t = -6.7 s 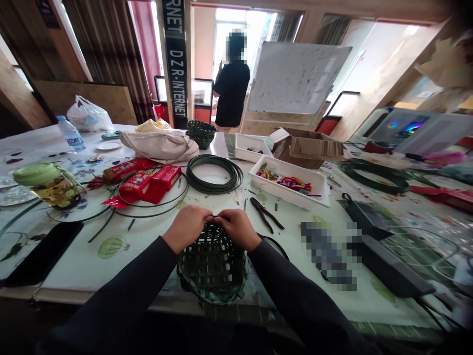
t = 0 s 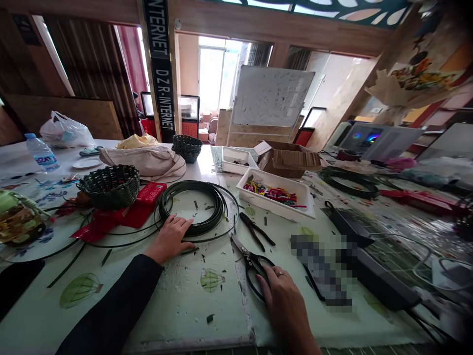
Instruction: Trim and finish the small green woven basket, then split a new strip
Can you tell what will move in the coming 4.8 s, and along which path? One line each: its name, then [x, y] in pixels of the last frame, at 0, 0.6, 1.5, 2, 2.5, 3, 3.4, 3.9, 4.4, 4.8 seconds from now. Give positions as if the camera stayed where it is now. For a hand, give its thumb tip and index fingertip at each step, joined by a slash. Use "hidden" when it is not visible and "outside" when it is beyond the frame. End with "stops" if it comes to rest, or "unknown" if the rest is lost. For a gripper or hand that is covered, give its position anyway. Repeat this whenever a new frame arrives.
coil of green strip: [194, 208] [193, 205] [183, 181] [185, 180] [184, 180] [194, 202] stops
black scissors: [255, 266] [267, 274] [268, 268] stops
bunch of green strip offcuts: hidden hidden [189, 248] [184, 246] [189, 258] [196, 278] [200, 280] [204, 290] [211, 284] [244, 230]
left hand: [195, 243]/[195, 221] [193, 230]/[193, 230] [175, 209]/[172, 205] [177, 209]/[173, 206] [176, 210]/[173, 207] [196, 227]/[195, 223] [186, 271]/[192, 253] [197, 290]/[208, 280] [211, 286]/[214, 277] [244, 227]/[242, 226]
right hand: [262, 275]/[262, 268] [242, 227]/[244, 229] [185, 212]/[184, 203] [184, 273]/[180, 247] [167, 246]/[162, 232] [209, 281]/[194, 268] [212, 286]/[204, 261] [211, 300]/[196, 289] [215, 284]/[212, 272] [248, 231]/[246, 225]

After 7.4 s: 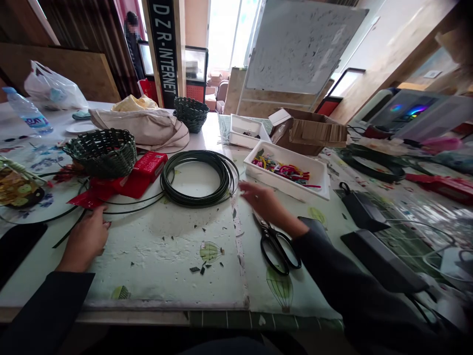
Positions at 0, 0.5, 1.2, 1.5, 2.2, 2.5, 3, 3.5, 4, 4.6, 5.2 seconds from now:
left hand: [108, 217]/[105, 209] [198, 270]/[213, 255] [196, 272]/[216, 260] [199, 276]/[222, 268] [200, 276]/[217, 277] [246, 211]/[248, 206] [261, 172]/[266, 172] [254, 185]/[257, 186] unknown
right hand: [244, 195]/[240, 185] [235, 214]/[231, 201] [239, 214]/[230, 202] [242, 215]/[231, 204] [263, 199]/[258, 191] [289, 182]/[290, 173] [265, 195]/[267, 191] [266, 197]/[267, 192] unknown

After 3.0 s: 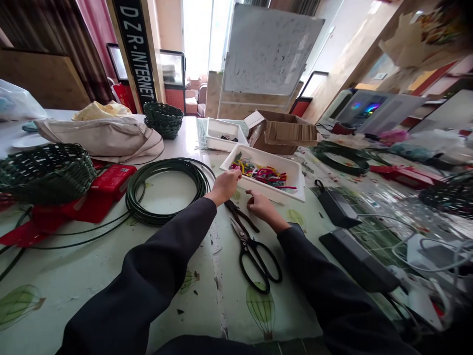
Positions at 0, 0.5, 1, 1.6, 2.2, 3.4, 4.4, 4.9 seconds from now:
left hand: [235, 178]/[240, 178] [231, 192]/[234, 193] unknown

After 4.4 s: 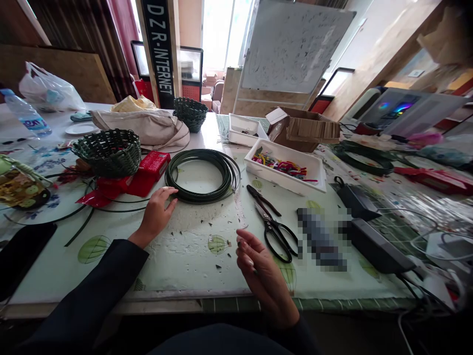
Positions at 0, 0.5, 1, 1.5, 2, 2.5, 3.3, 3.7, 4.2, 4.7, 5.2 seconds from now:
left hand: [176, 198]/[178, 190] [211, 277]/[216, 241] [228, 272]/[227, 237] [262, 298]/[253, 256] [209, 209]/[215, 203] [207, 194]/[207, 196] [202, 206]/[203, 206] [201, 196]/[204, 192] [198, 188]/[199, 189] [214, 205]/[204, 193] [206, 214]/[205, 200]
right hand: [243, 242]/[242, 232] [237, 237]/[228, 218] [236, 236]/[224, 224] [251, 234]/[241, 224] [251, 227]/[244, 228] [250, 234]/[244, 232] [234, 220]/[230, 214] [235, 219]/[233, 217] [239, 205]/[238, 200] [243, 211]/[244, 206] [229, 167]/[229, 165]

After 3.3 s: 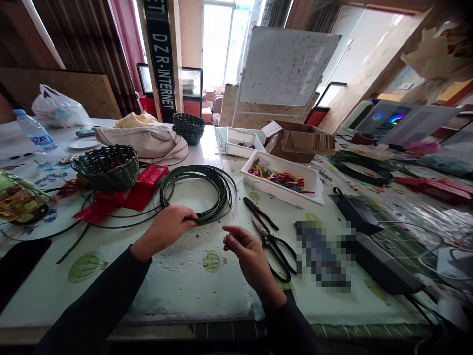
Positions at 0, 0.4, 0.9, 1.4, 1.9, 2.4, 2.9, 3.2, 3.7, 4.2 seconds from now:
coil of green strip: [195, 194] [194, 192] [192, 191] [193, 191] [193, 195] [193, 192] [201, 157] [199, 169] [199, 169] hidden
left hand: [196, 220]/[197, 221] [193, 211]/[196, 207] [193, 201]/[194, 202] [208, 219]/[200, 206] [201, 228]/[200, 213] [193, 218]/[199, 216] [186, 181]/[191, 185] [172, 175]/[185, 172] [216, 190]/[211, 170] unknown
right hand: [227, 235]/[224, 229] [229, 235]/[227, 232] [232, 220]/[232, 214] [235, 226]/[237, 221] [224, 179]/[225, 177] [228, 171]/[231, 171] [287, 175]/[283, 182] [274, 205]/[272, 205] [253, 208]/[254, 210] [248, 212]/[248, 212]

